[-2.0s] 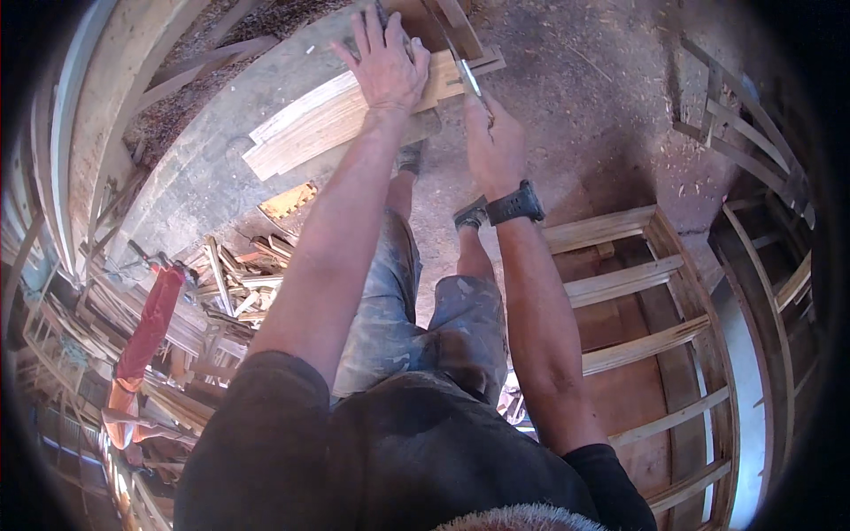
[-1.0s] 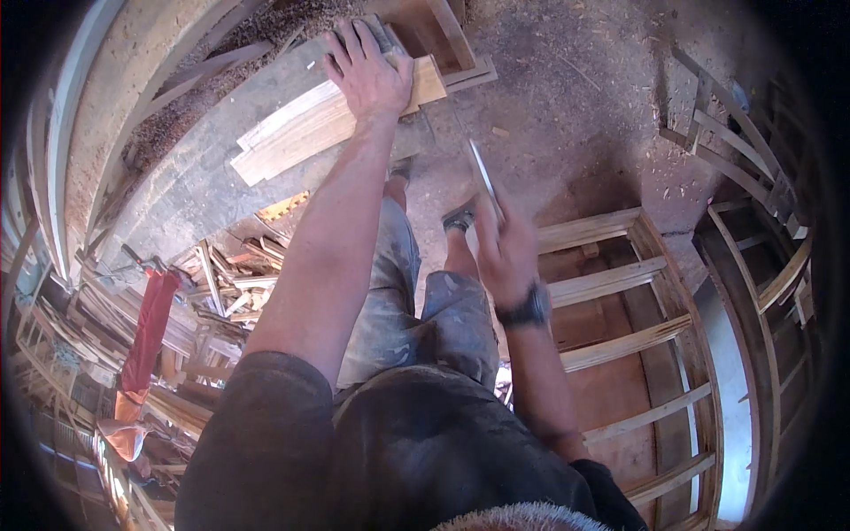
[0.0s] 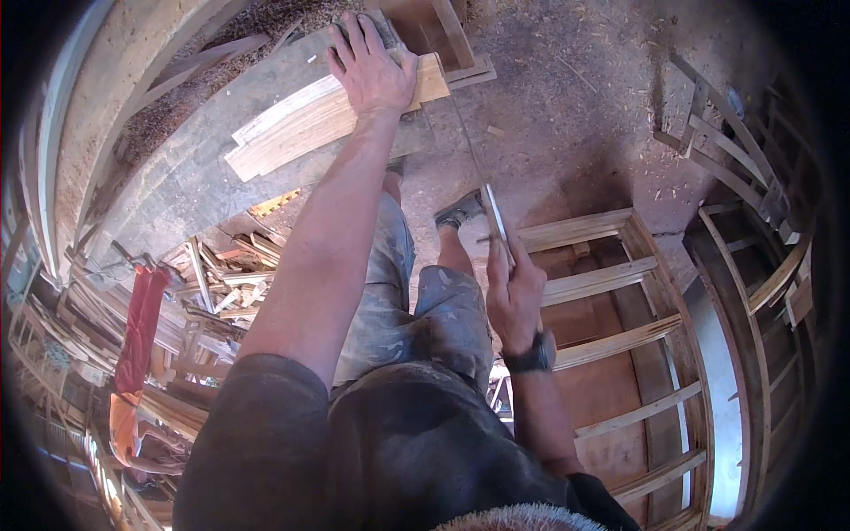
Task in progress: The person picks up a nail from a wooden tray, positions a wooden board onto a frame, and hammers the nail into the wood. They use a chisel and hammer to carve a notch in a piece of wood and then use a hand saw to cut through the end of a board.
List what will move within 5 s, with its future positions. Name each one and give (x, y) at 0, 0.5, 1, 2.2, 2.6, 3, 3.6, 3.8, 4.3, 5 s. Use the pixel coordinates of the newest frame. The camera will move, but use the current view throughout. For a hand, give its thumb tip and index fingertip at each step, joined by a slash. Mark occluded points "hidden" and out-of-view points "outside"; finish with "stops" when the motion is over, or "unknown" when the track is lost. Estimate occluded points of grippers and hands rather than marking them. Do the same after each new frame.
hand saw with metal blade: (486, 186) (486, 181) (484, 186) (457, 68) (463, 75) (475, 128) (459, 77) (467, 144) (472, 159) (468, 88)
right hand: (489, 218)/(494, 189) (490, 220)/(493, 191) (492, 217)/(491, 192) (463, 105)/(465, 95) (473, 127)/(475, 114) (482, 162)/(480, 143) (471, 117)/(468, 117) (477, 182)/(479, 162) (479, 194)/(481, 170) (479, 137)/(478, 126)

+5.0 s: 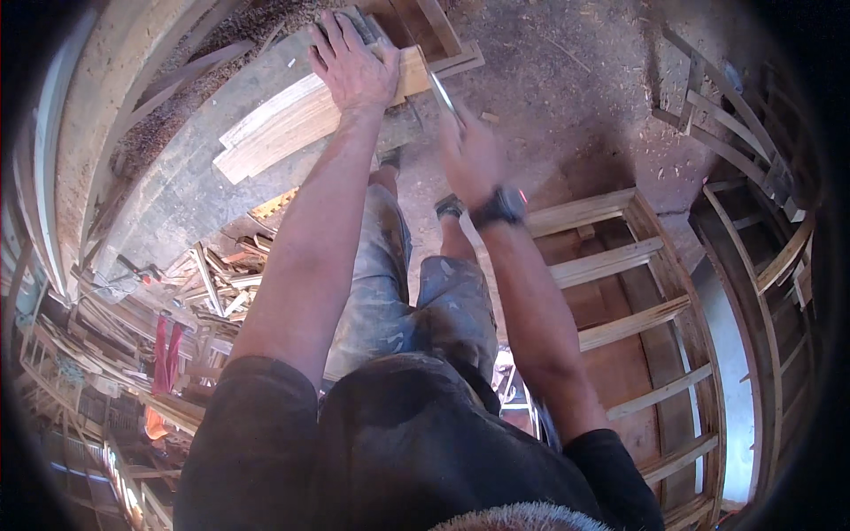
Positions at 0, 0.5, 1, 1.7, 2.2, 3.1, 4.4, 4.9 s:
hand saw with metal blade: (434, 78) (431, 71) (429, 72) (431, 106) (432, 117) (421, 73) (449, 126) (453, 122)
right hand: (450, 126)/(449, 115) (446, 114)/(447, 110) (444, 116)/(447, 108) (445, 147)/(445, 135) (446, 150)/(446, 138) (441, 112)/(439, 112) (462, 171)/(460, 157) (464, 167)/(461, 161)

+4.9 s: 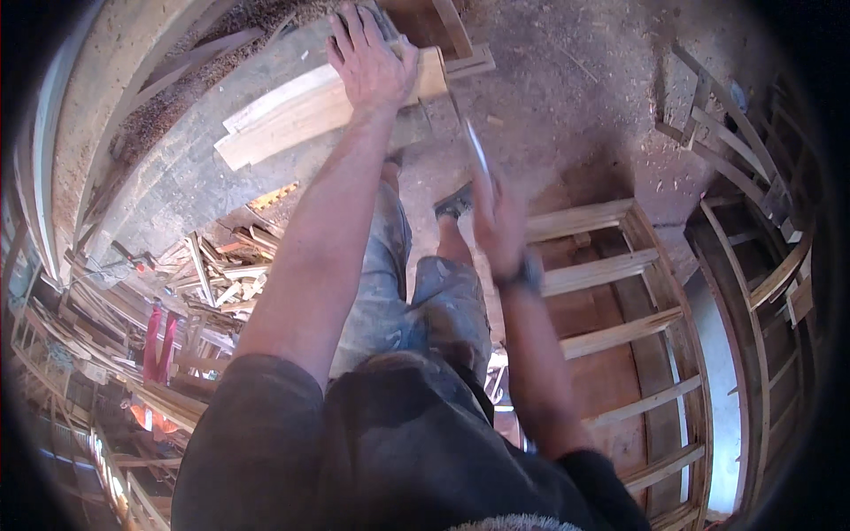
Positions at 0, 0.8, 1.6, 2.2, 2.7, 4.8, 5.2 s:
hand saw with metal blade: (469, 126) (468, 169) (454, 82) (452, 122) (455, 128) (476, 197) (473, 187)
right hand: (477, 171)/(473, 165) (473, 202)/(474, 177) (464, 122)/(462, 122) (465, 167)/(464, 154) (469, 168)/(469, 148) (486, 226)/(485, 200) (485, 223)/(487, 199)

